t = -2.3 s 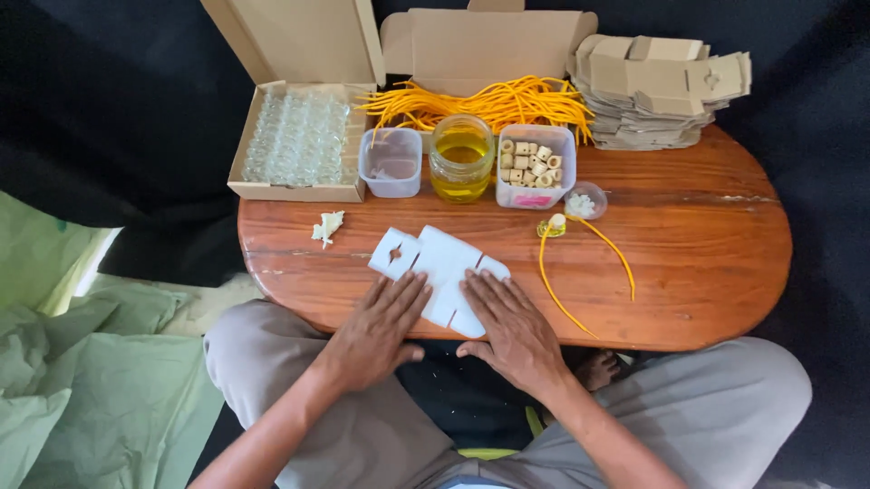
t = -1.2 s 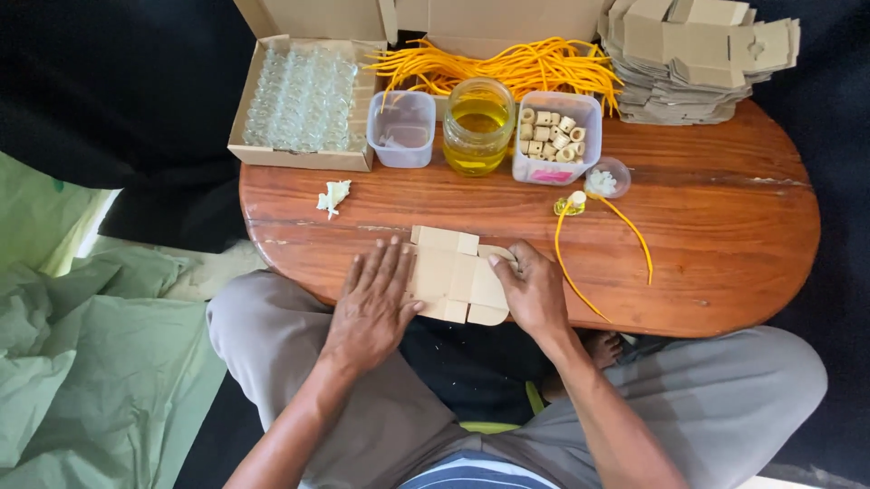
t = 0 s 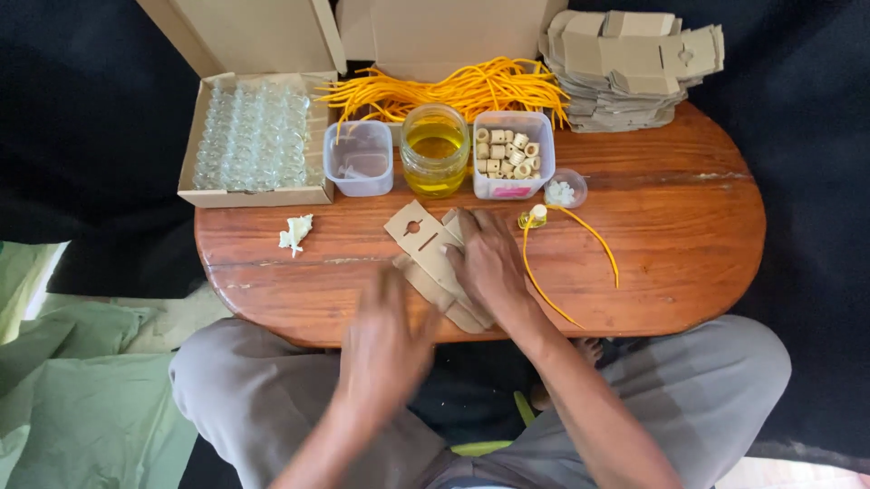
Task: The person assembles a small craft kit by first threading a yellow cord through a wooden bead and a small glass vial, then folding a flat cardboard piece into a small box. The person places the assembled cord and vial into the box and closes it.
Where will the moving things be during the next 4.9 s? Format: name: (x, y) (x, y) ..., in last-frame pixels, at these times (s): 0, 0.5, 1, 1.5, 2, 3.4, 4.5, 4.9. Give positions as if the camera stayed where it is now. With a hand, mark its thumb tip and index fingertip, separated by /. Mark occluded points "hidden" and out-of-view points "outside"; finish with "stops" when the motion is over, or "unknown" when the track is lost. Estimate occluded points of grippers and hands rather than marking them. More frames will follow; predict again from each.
small white and brown cardboard box: (439, 268) (450, 285) (439, 276) (435, 278) (434, 287) (435, 292) (445, 294) (450, 292)
left hand: (432, 308)/(396, 263) (404, 270)/(394, 264) (406, 250)/(404, 230) (409, 239)/(411, 223) (416, 237)/(413, 219) (422, 246)/(425, 228) (429, 251)/(424, 235) (432, 252)/(428, 236)
right hand: (451, 251)/(459, 214) (466, 236)/(463, 229) (465, 233)/(458, 229) (458, 231)/(456, 227) (462, 238)/(458, 211) (454, 247)/(441, 229) (468, 253)/(475, 214) (455, 260)/(458, 218)

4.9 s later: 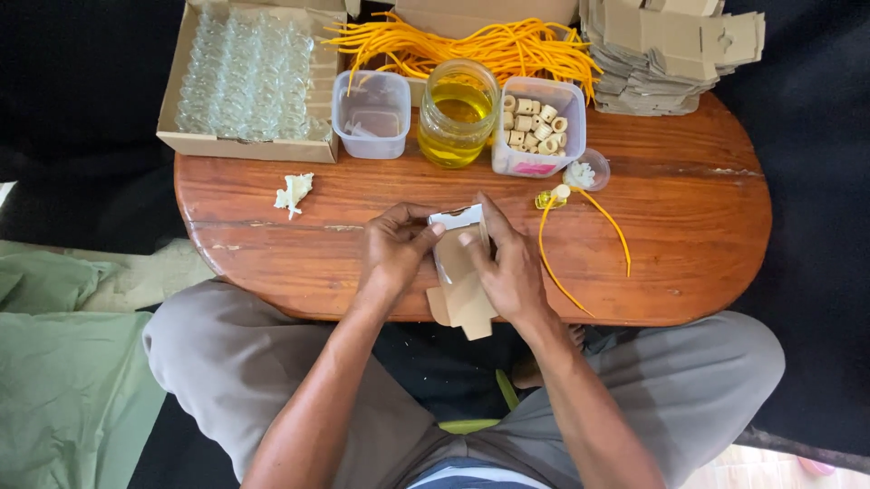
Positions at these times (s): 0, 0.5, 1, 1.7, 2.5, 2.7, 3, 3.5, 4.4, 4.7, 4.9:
small white and brown cardboard box: (461, 269) (458, 260) (462, 223) (460, 232) (465, 240) (477, 241) (476, 240) (476, 240) (461, 237) (463, 230) (452, 233)
glass vial with wooden cap and yellow cord: (553, 198) (553, 198) (553, 198) (553, 198) (553, 198) (555, 198) (555, 199) (560, 203) (445, 233) (442, 240) (440, 239)
left hand: (444, 225)/(439, 208) (436, 228)/(437, 214) (411, 226)/(418, 199) (423, 235)/(428, 210) (421, 230)/(429, 211) (423, 232)/(432, 215) (420, 231)/(428, 216) (426, 231)/(432, 214) (419, 218)/(434, 207) (425, 216)/(429, 201) (429, 219)/(428, 202)
right hand: (471, 236)/(478, 190) (463, 228)/(457, 197) (467, 250)/(474, 232) (478, 245)/(462, 217) (511, 211)/(510, 205) (557, 200)/(568, 175) (548, 208)/(560, 179) (553, 211)/(558, 186) (451, 234)/(453, 216) (444, 232)/(435, 228) (458, 229)/(448, 212)

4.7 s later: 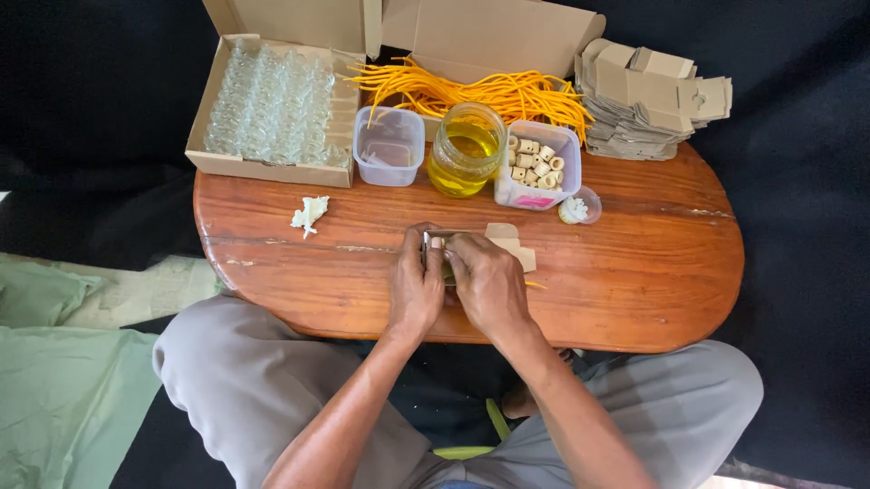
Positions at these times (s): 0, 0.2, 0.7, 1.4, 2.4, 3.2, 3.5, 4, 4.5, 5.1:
right hand: (451, 255)/(443, 251) (467, 252)/(459, 236) (497, 290)/(498, 280) (453, 246)/(449, 242) (484, 246)/(474, 236) (475, 241)/(466, 234) (477, 251)/(470, 239) (461, 251)/(460, 250) (485, 245)/(478, 238) (469, 268)/(464, 263)

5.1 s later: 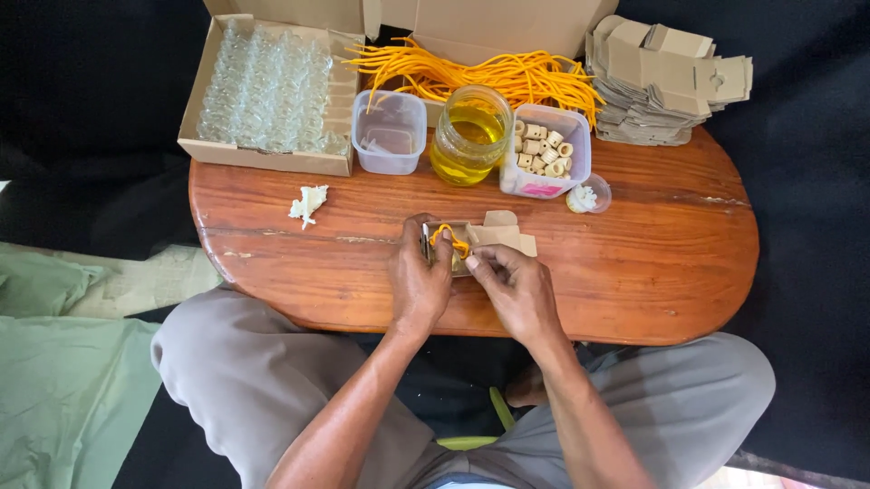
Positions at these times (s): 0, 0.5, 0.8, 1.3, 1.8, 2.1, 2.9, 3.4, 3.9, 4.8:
small white and brown cardboard box: (473, 244) (469, 245) (473, 251) (488, 255) (515, 253) (513, 255) (496, 250) (506, 252) stops
glass vial with wooden cap and yellow cord: (454, 250) (453, 249) (453, 251) (457, 251) (488, 249) stops
left hand: (444, 232)/(437, 221) (443, 232)/(434, 219) (441, 234)/(437, 221) (451, 236)/(448, 224) (479, 231)/(481, 221) (488, 235)/(489, 221) stops
right hand: (473, 261)/(468, 255) (467, 263)/(468, 245) (523, 244)/(530, 222) (506, 303)/(534, 215) (510, 288)/(549, 215) (504, 291)/(538, 221) (502, 284)/(506, 218) (516, 288)/(527, 217) (509, 286)/(513, 220) (515, 287)/(524, 219)

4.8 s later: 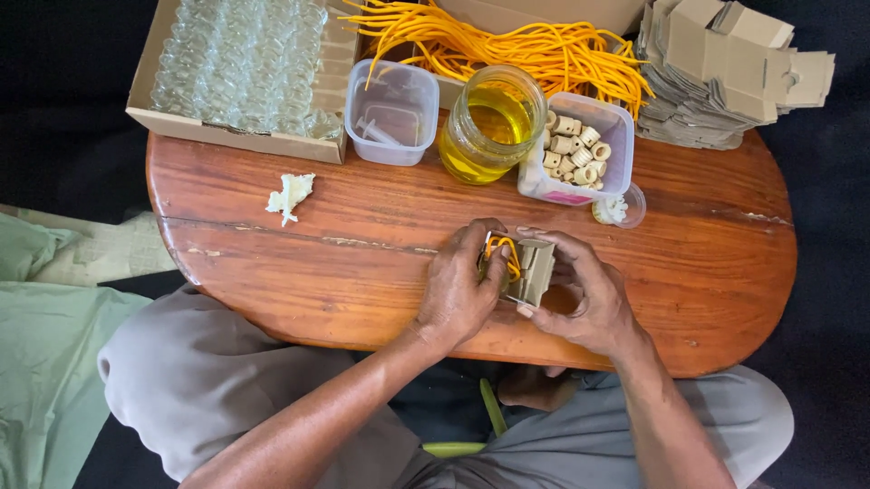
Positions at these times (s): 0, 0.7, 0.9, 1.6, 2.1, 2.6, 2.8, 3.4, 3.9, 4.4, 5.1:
small white and brown cardboard box: (519, 270) (514, 267) (511, 264) (500, 270) (502, 274) (505, 275) (505, 274) (512, 269) (512, 274) (516, 275) (531, 286)
left hand: (504, 247)/(506, 228) (493, 237)/(511, 217) (490, 234)/(509, 217) (478, 235)/(512, 236) (484, 231)/(522, 240) (480, 229)/(518, 239) (483, 231)/(522, 239) (513, 251)/(517, 223) (503, 251)/(510, 234) (503, 242)/(520, 237) (557, 309)/(542, 242)
right hand: (526, 311)/(543, 232) (517, 305)/(519, 228) (512, 301)/(520, 224) (485, 310)/(507, 245) (485, 315)/(499, 257) (485, 313)/(499, 260) (485, 313)/(497, 262) (482, 300)/(533, 222) (481, 299)/(513, 235) (490, 307)/(512, 249) (551, 247)/(536, 260)

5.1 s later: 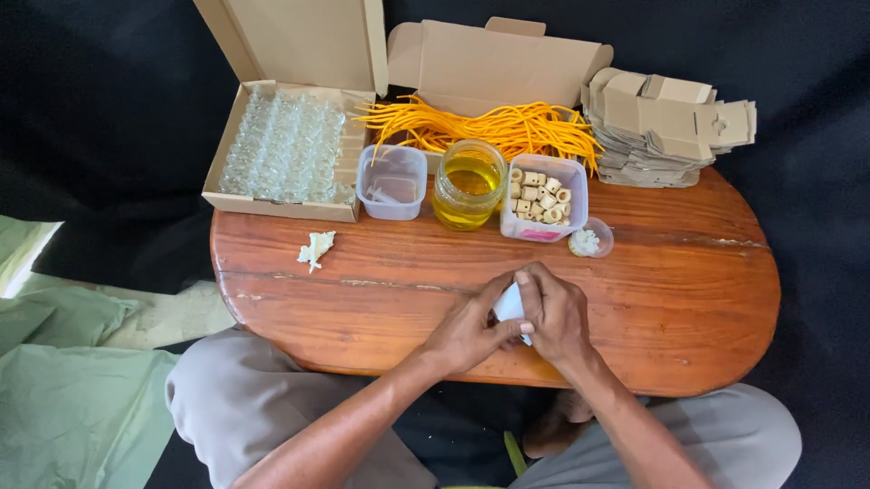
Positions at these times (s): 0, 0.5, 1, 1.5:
small white and brown cardboard box: (513, 308) (511, 301) (500, 295) (502, 290)
left hand: (532, 324)/(520, 271) (516, 299)/(511, 266) (485, 277)/(488, 272) (482, 271)/(482, 269)
right hand: (523, 273)/(517, 287) (528, 267)/(530, 234) (514, 282)/(497, 263) (506, 289)/(505, 258)

